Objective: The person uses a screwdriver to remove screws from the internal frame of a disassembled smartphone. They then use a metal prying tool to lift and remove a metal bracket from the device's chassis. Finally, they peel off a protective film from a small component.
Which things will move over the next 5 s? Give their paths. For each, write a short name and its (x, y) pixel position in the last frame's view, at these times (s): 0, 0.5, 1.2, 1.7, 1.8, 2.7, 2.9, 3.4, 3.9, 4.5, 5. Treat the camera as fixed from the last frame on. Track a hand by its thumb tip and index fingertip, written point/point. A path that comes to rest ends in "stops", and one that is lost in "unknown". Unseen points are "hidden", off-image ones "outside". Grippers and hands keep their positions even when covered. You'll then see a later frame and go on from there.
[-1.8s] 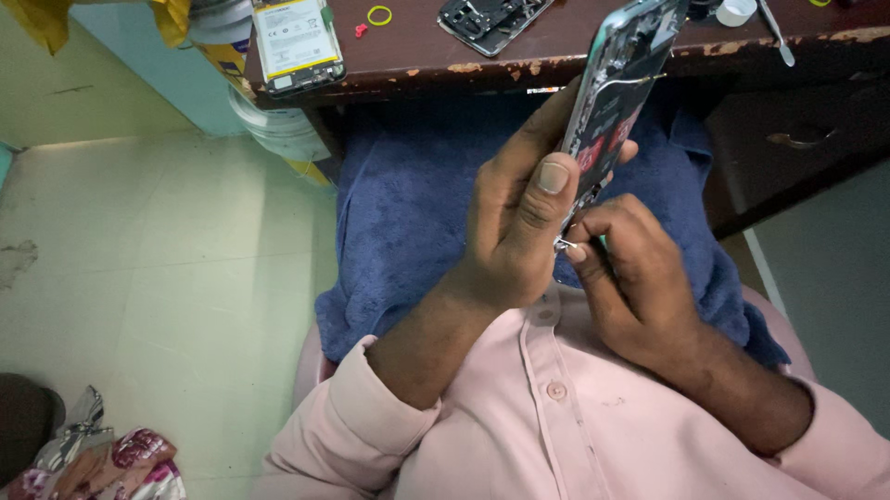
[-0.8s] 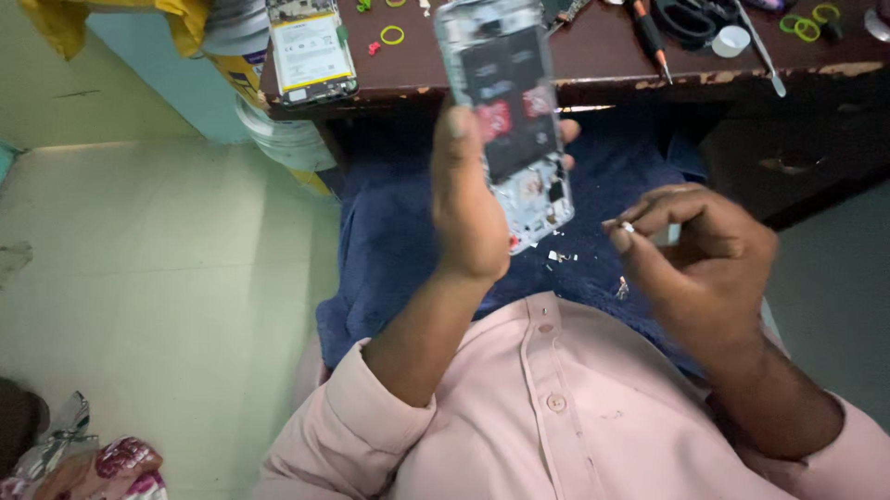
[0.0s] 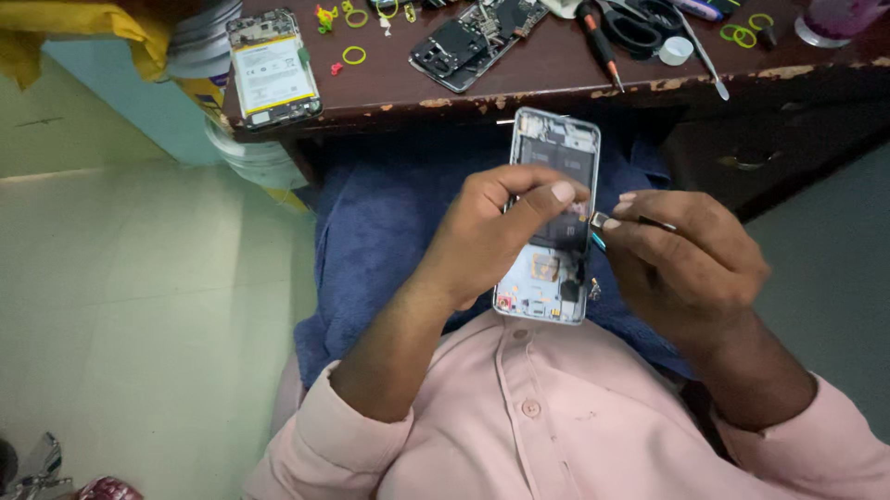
opened smartphone chassis with black battery: (551, 222) (559, 234) (514, 189) (399, 125) (399, 124) (415, 152) (433, 151) (427, 293) (545, 184) (580, 242) (577, 243)
flat metal prying blade: (656, 224) (643, 219) hidden hidden hidden (575, 167) (568, 217) (565, 210) (600, 172) (670, 130) (605, 165)
small metal phone component: (599, 221) (603, 214) (577, 140) hidden hidden hidden hidden hidden hidden hidden hidden
left hand: (564, 194)/(584, 197) (590, 221)/(595, 212) (519, 154)/(530, 129) (291, 106)/(356, 67) (297, 105)/(370, 74) (312, 131)/(434, 62) (326, 127)/(448, 78) (458, 303)/(369, 175) (588, 284)/(506, 109) (561, 181)/(604, 133) (580, 189)/(577, 118)
right hand: (599, 216)/(612, 228) (593, 215)/(604, 223) (582, 146)/(594, 142) (487, 60)/(491, 51) (490, 60)/(493, 51) (576, 181)/(583, 147) (575, 228)/(571, 206) (582, 218)/(582, 209) (621, 168)/(587, 177) (685, 140)/(677, 137) (623, 174)/(645, 158)

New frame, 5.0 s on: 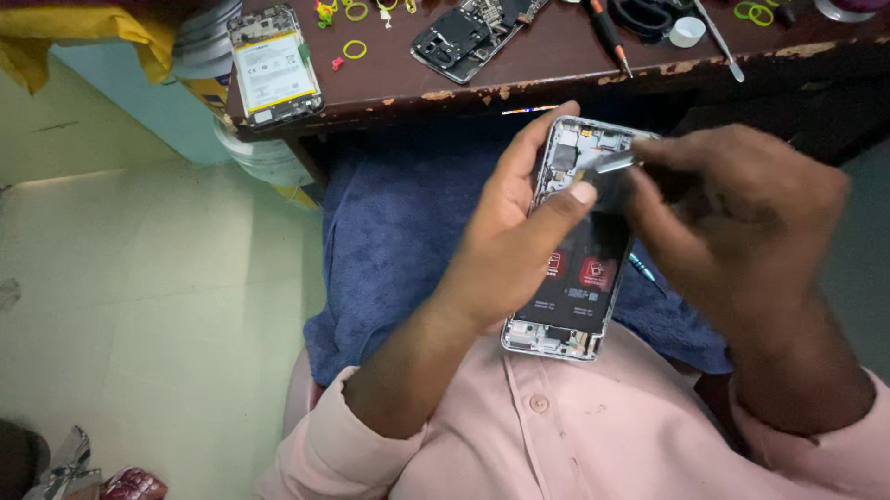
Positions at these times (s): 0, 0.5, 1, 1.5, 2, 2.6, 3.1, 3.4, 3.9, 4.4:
flat metal prying blade: (609, 162) (598, 165) (599, 164) (600, 165) (597, 164) (591, 159) (590, 163) (594, 166) (590, 171) (588, 171)
left hand: (583, 188)/(579, 113) (578, 178)/(573, 127) (575, 180)/(570, 123) (574, 182)/(571, 123) (566, 177)/(560, 119) stops
right hand: (628, 172)/(651, 154) (595, 180)/(618, 179) (598, 174)/(620, 175) (597, 174)/(620, 174) (613, 173)/(634, 145) (613, 165)/(606, 185) (607, 175)/(601, 196) (614, 172)/(612, 197) (613, 176)/(602, 200) (614, 175)/(600, 198)

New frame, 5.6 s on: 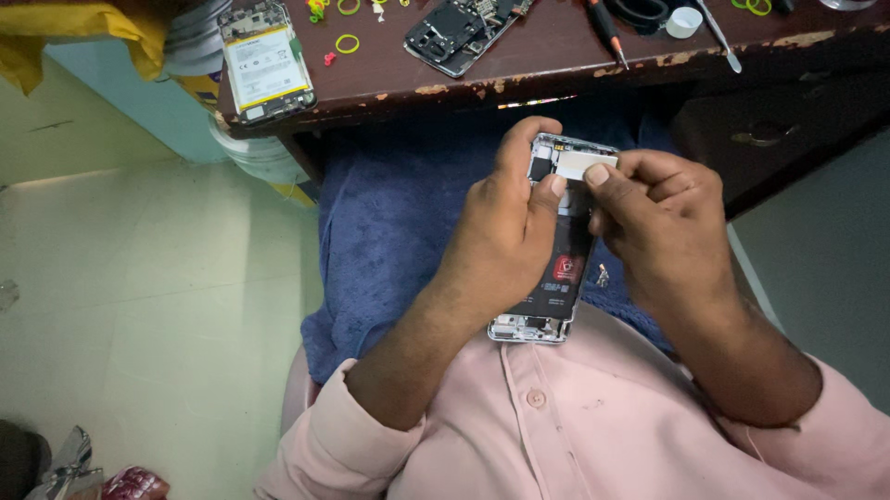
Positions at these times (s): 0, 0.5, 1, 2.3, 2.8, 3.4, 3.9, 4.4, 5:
left hand: (557, 178)/(550, 123) (564, 187)/(553, 118) (583, 210)/(563, 111) (566, 187)/(554, 128) (563, 187)/(549, 133) (571, 191)/(561, 130) (570, 191)/(561, 129) (559, 191)/(552, 131) (557, 194)/(548, 135)
right hand: (597, 174)/(600, 204) (601, 170)/(606, 195) (615, 169)/(615, 199) (590, 182)/(590, 200) (586, 183)/(585, 198) (612, 178)/(609, 194) (614, 177)/(607, 198) (597, 184)/(590, 199) (590, 181)/(584, 195)

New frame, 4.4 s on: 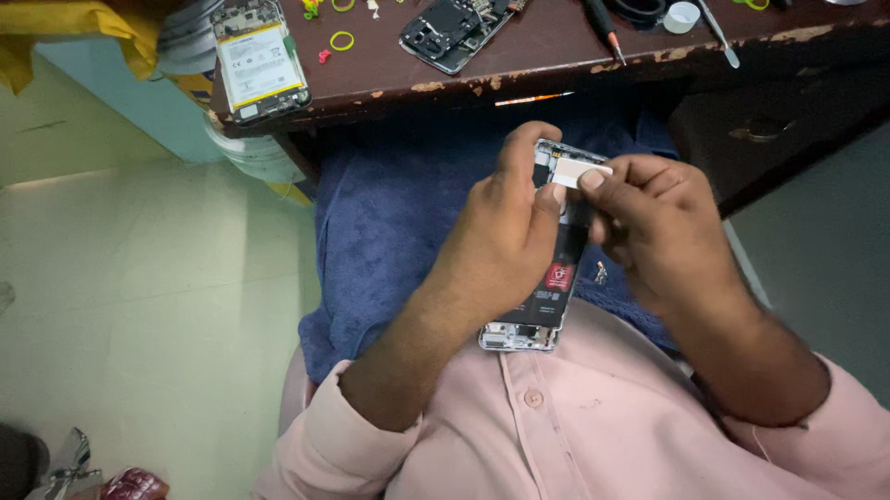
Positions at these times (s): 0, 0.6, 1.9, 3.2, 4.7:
opened smartphone chassis with black battery: (562, 247) (562, 250) (555, 257) (547, 262) (538, 271)
flat metal prying blade: (580, 174) (579, 174) (577, 177) (609, 138) (513, 24)
left hand: (556, 187)/(548, 127) (554, 190)/(544, 131) (562, 193)/(545, 144) (529, 177)/(558, 149) (513, 180)/(533, 171)
right hand: (594, 180)/(587, 195) (587, 177)/(581, 191) (583, 185)/(582, 199) (640, 147)/(616, 142) (524, 55)/(532, 53)

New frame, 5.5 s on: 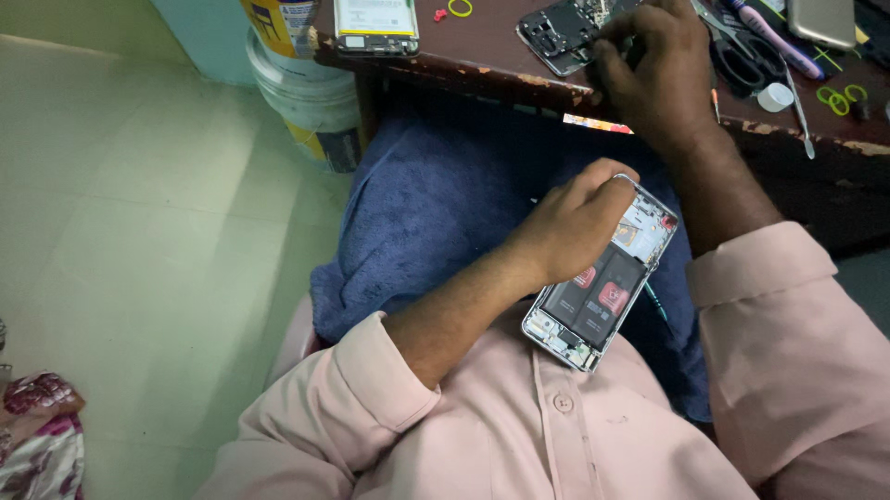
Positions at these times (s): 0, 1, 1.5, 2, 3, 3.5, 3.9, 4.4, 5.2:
opened smartphone chassis with black battery: (602, 275) (626, 283) (646, 257) (653, 300) (638, 283) (643, 284) (636, 317) (638, 259) (585, 165)
flat metal prying blade: hidden hidden (815, 219) (819, 205) (792, 254) (776, 227) (763, 207) (824, 172) (707, 238)
left hand: (623, 182)/(634, 177) (640, 184)/(688, 235) (651, 147)/(741, 205) (673, 178)/(747, 268) (666, 159)/(746, 224) (671, 151)/(744, 227) (716, 212)/(735, 277) (656, 176)/(727, 179) (535, 95)/(633, 55)
right hand: (613, 54)/(618, 44) (831, 66)/(861, 58) (867, 204)/outside (828, 226)/(856, 179) (760, 266)/(762, 233) (701, 251)/(733, 246) (708, 238)/(738, 227) (818, 216)/(805, 183) (716, 245)/(713, 234)

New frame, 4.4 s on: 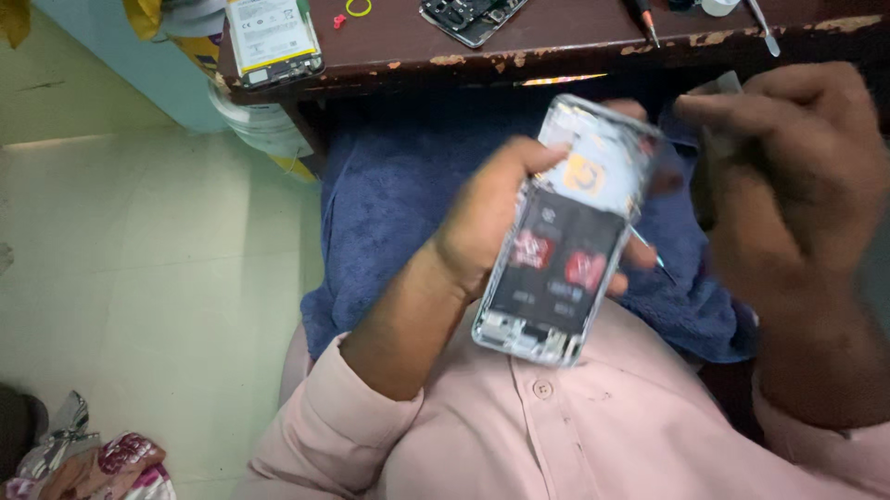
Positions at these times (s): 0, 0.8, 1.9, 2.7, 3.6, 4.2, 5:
opened smartphone chassis with black battery: (565, 232) (472, 155) (459, 156) (465, 144) (560, 205) (575, 211) (579, 209)
flat metal prying blade: (716, 100) (625, 195) (617, 211) (560, 235) (673, 167) (670, 190) (746, 116)
left hand: (555, 145)/(635, 128) (391, 102)/(489, 32) (377, 112)/(483, 91) (425, 180)/(397, 56) (498, 164)/(588, 68) (517, 172)/(613, 71) (500, 120)/(628, 79)
right hand: (725, 147)/(698, 118) (635, 201)/(630, 189) (638, 224)/(630, 192) (539, 287)/(542, 257) (644, 206)/(644, 174) (647, 199)/(631, 196) (733, 139)/(777, 98)

